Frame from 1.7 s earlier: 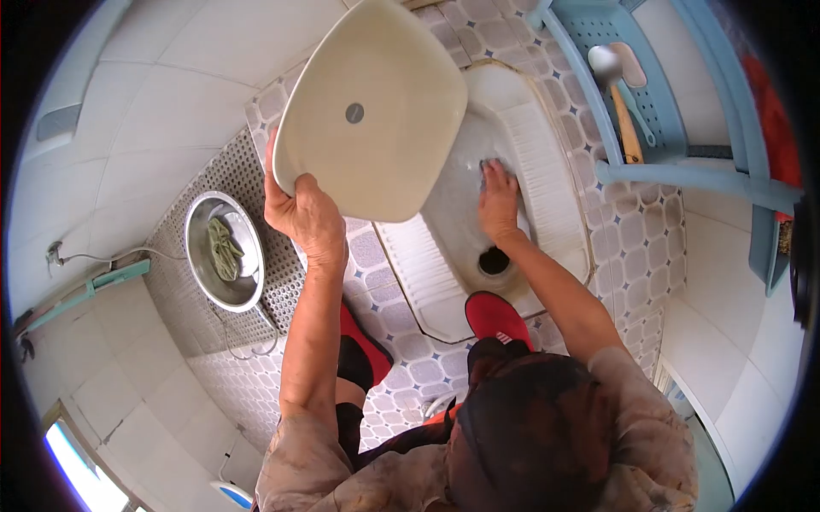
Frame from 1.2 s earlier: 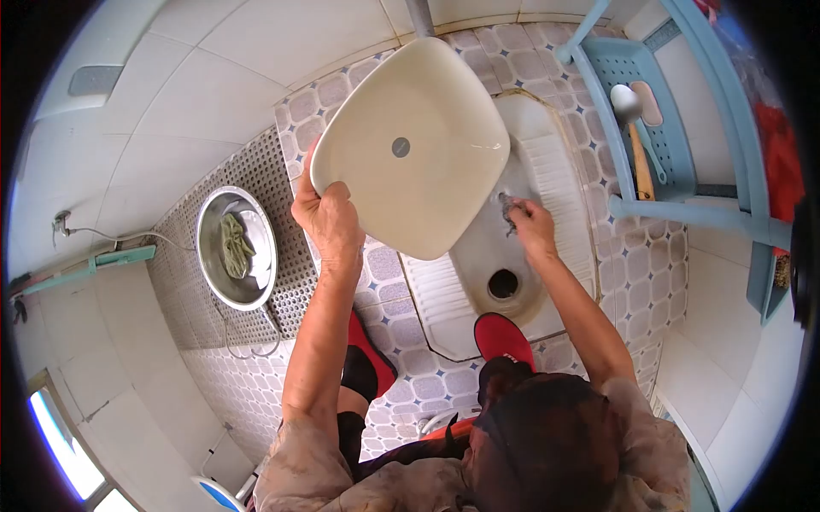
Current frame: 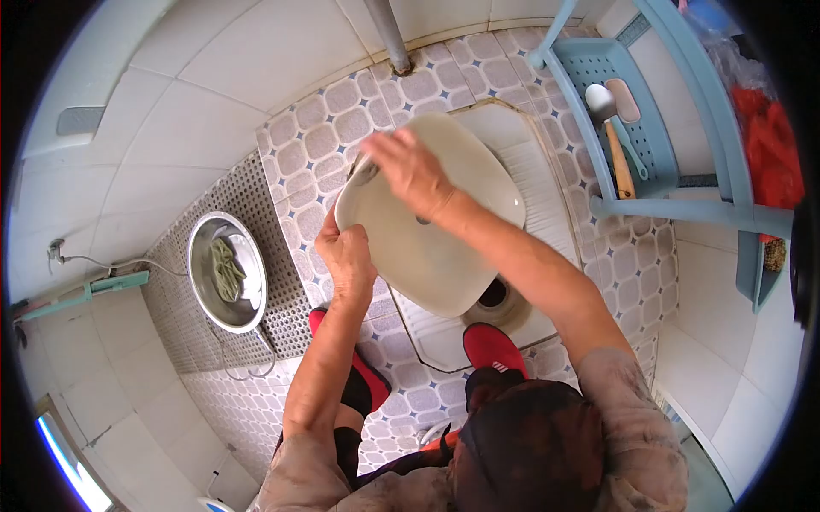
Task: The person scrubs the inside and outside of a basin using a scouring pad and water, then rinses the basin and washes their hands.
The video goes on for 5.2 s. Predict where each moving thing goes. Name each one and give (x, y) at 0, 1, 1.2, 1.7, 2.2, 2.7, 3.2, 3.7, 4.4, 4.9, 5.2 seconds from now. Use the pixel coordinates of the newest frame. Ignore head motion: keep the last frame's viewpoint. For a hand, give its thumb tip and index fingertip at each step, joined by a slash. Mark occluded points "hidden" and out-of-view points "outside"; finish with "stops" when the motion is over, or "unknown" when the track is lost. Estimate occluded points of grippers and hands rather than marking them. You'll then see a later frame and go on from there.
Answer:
cream plastic basin: (428, 215) (358, 174) (354, 176) (375, 188) (394, 194) (418, 191) (406, 199) (422, 199) (436, 213) stops
gray scouring pad: (364, 170) (463, 192) (449, 222) (420, 146) (437, 195) (372, 155) (400, 119) (432, 115) (465, 187) (467, 188) (466, 178)
left hand: (363, 231)/(353, 192) (287, 206)/(267, 164) (284, 208)/(265, 169) (309, 206)/(295, 167) (327, 209)/(314, 173) (353, 217)/(345, 176) (339, 208)/(329, 178) (358, 203)/(353, 173) (381, 204)/(374, 175) stops
right hand: (383, 163)/(364, 146) (468, 205)/(470, 187) (457, 232)/(447, 214) (440, 150)/(429, 133) (449, 200)/(444, 191) (368, 157)/(375, 152) (419, 132)/(410, 122) (457, 133)/(452, 126) (484, 193)/(479, 191) (483, 193)/(481, 191) (487, 186)/(482, 185)

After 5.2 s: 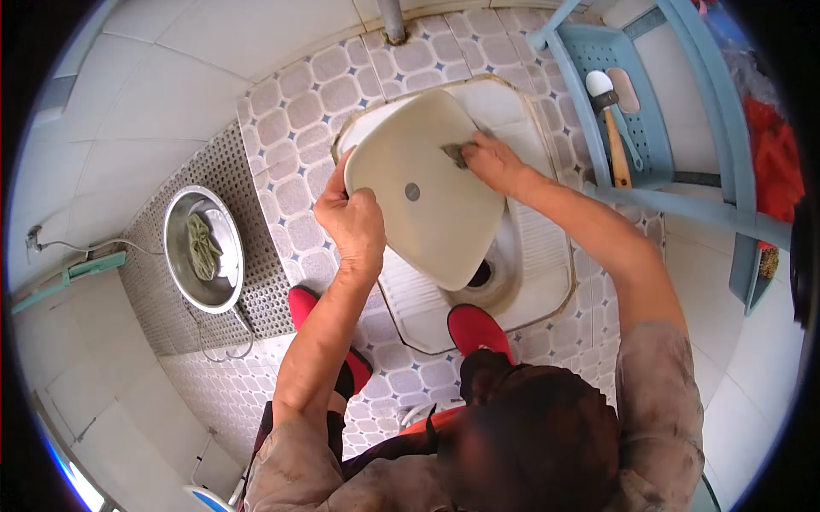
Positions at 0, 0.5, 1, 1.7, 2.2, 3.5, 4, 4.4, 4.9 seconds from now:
cream plastic basin: (424, 189) (413, 150) (405, 131) (416, 128) (400, 145) (359, 145) (352, 145) (406, 151) (426, 175)
gray scouring pad: (456, 154) (417, 231) (432, 209) (425, 157) (387, 220) (450, 166) (440, 192) (511, 167) (444, 75)
left hand: (364, 180)/(360, 147) (351, 181)/(348, 139) (350, 196)/(369, 153) (373, 188)/(385, 153) (345, 186)/(310, 137) (251, 133)/(276, 153) (255, 161)/(280, 168) (282, 147)/(336, 161) (383, 150)/(384, 200)
right hand: (478, 163)/(473, 162) (441, 249)/(428, 246) (440, 230)/(428, 215) (438, 183)/(428, 162) (395, 247)/(389, 221) (457, 155)/(457, 144) (443, 208)/(435, 195) (514, 182)/(508, 158) (447, 100)/(450, 65)

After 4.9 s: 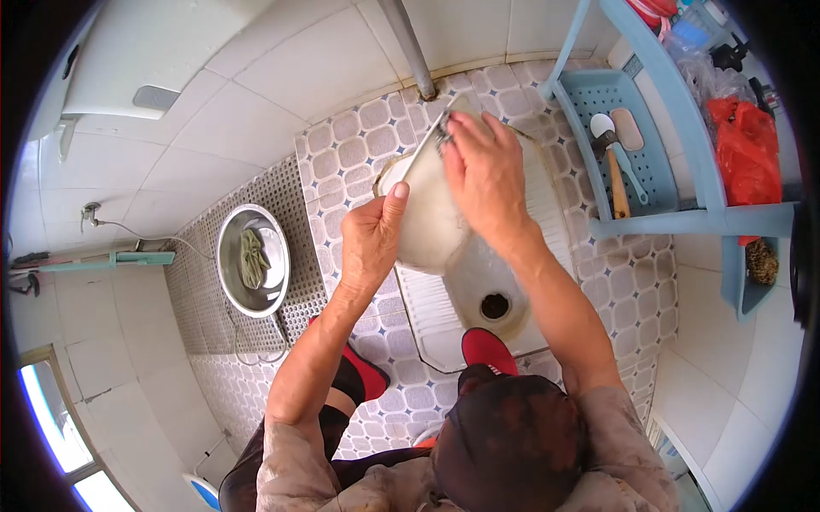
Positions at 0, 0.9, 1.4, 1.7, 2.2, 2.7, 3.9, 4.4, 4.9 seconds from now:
cream plastic basin: (432, 205) (422, 183) (418, 183) (427, 186) (424, 206) (414, 205) (396, 203) (389, 194) (411, 172)
gray scouring pad: (445, 132) (476, 203) (484, 223) (474, 186) (458, 122) (484, 148) hidden (468, 224) (360, 210)
left hand: (400, 185)/(403, 223) (359, 186)/(368, 203) (356, 189)/(367, 208) (366, 195)/(375, 214) (363, 220)/(368, 232) (339, 221)/(344, 232) (327, 228)/(335, 230) (294, 207)/(326, 215) (309, 198)/(345, 196)
right hand: (447, 150)/(449, 124) (482, 190)/(482, 188) (486, 224)/(481, 213) (478, 210)/(477, 181) (465, 129)/(461, 115) (488, 146)/(477, 146) (474, 175)/(468, 172) (474, 230)/(471, 213) (374, 250)/(361, 219)

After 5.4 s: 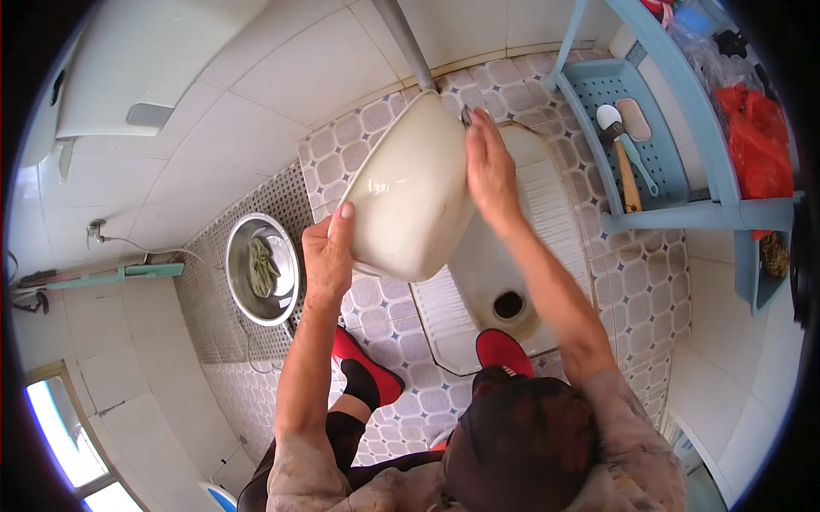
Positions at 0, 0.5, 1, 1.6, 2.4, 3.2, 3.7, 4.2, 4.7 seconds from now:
cream plastic basin: (410, 192) (397, 189) (400, 212) (382, 199) (416, 228) (419, 239) (408, 223) (415, 234) (409, 206)
gray scouring pad: (466, 118) (450, 117) (456, 156) (498, 211) (381, 208) (384, 211) (469, 166) (385, 216) (480, 178)
left hand: (342, 205)/(365, 215) (326, 220)/(347, 218) (343, 239)/(357, 223) (301, 207)/(321, 216) (362, 218)/(365, 234) (370, 232)/(360, 249) (336, 241)/(339, 245) (368, 227)/(360, 248) (331, 221)/(337, 242)
right hand: (470, 133)/(472, 111) (455, 134)/(455, 113) (467, 159)/(450, 156) (475, 233)/(487, 207) (438, 204)/(418, 192) (396, 196)/(378, 199) (466, 158)/(456, 156) (389, 209)/(381, 210) (479, 168)/(474, 168)

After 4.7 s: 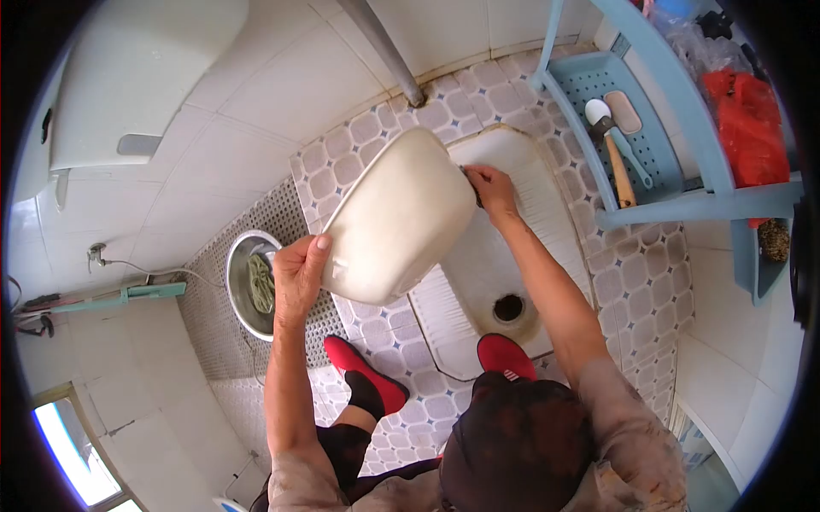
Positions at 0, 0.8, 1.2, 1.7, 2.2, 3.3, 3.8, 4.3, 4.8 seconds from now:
cream plastic basin: (398, 218) (391, 202) (396, 210) (403, 189) (363, 204) (384, 216) (385, 220) (393, 210) (432, 236)
gray scouring pad: (471, 183) (419, 211) (399, 124) hidden hidden (460, 178) (481, 226) (491, 224) (384, 178)
left hand: (322, 238)/(331, 257) (330, 215)/(358, 228) (339, 218)/(362, 238) (324, 217)/(343, 231) (293, 219)/(314, 221) (318, 245)/(340, 240) (319, 248)/(330, 243) (313, 229)/(337, 231) (361, 241)/(368, 266)
right hand: (470, 173)/(464, 174) (440, 246)/(424, 214) (401, 145)/(403, 122) (360, 246)/(345, 205) (437, 219)/(429, 219) (459, 199)/(459, 171) (475, 249)/(470, 233) (491, 218)/(482, 207) (402, 179)/(373, 163)

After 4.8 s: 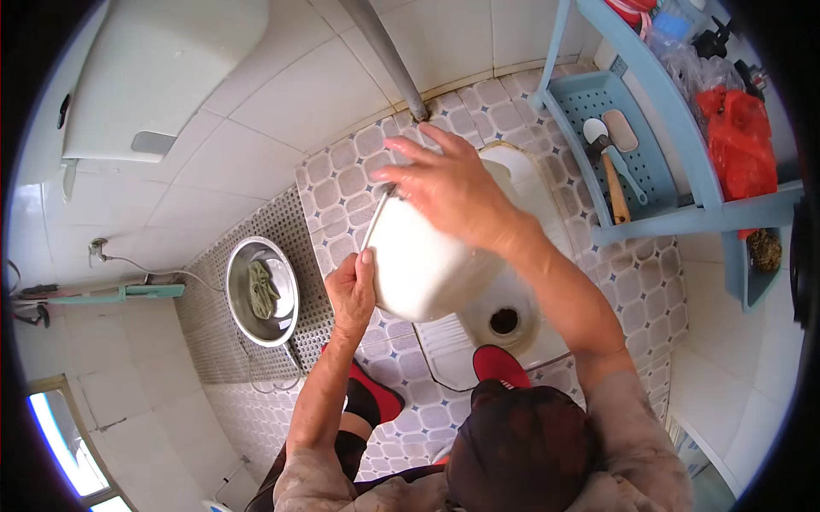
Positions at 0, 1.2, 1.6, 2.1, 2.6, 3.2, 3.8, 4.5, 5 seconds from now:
cream plastic basin: (433, 248) (404, 258) (391, 246) (389, 247) (421, 242) (402, 245) (393, 263) (372, 233) (385, 228)
gray scouring pad: (391, 191) (375, 203) (472, 207) (488, 238) (484, 218) (478, 183) (334, 222) (427, 209) (477, 204)
left hand: (365, 251)/(370, 275) (307, 253)/(335, 256) (288, 253)/(318, 252) (282, 254)/(315, 253) (304, 244)/(339, 269) (297, 241)/(324, 242) (300, 239)/(322, 257) (279, 242)/(307, 245) (296, 237)/(324, 241)
right hand: (408, 193)/(381, 176) (386, 211)/(376, 179) (471, 209)/(470, 211) (487, 228)/(485, 219) (354, 282)/(345, 276) (463, 176)/(457, 174) (356, 224)/(338, 217) (470, 247)/(467, 232) (483, 212)/(476, 191)

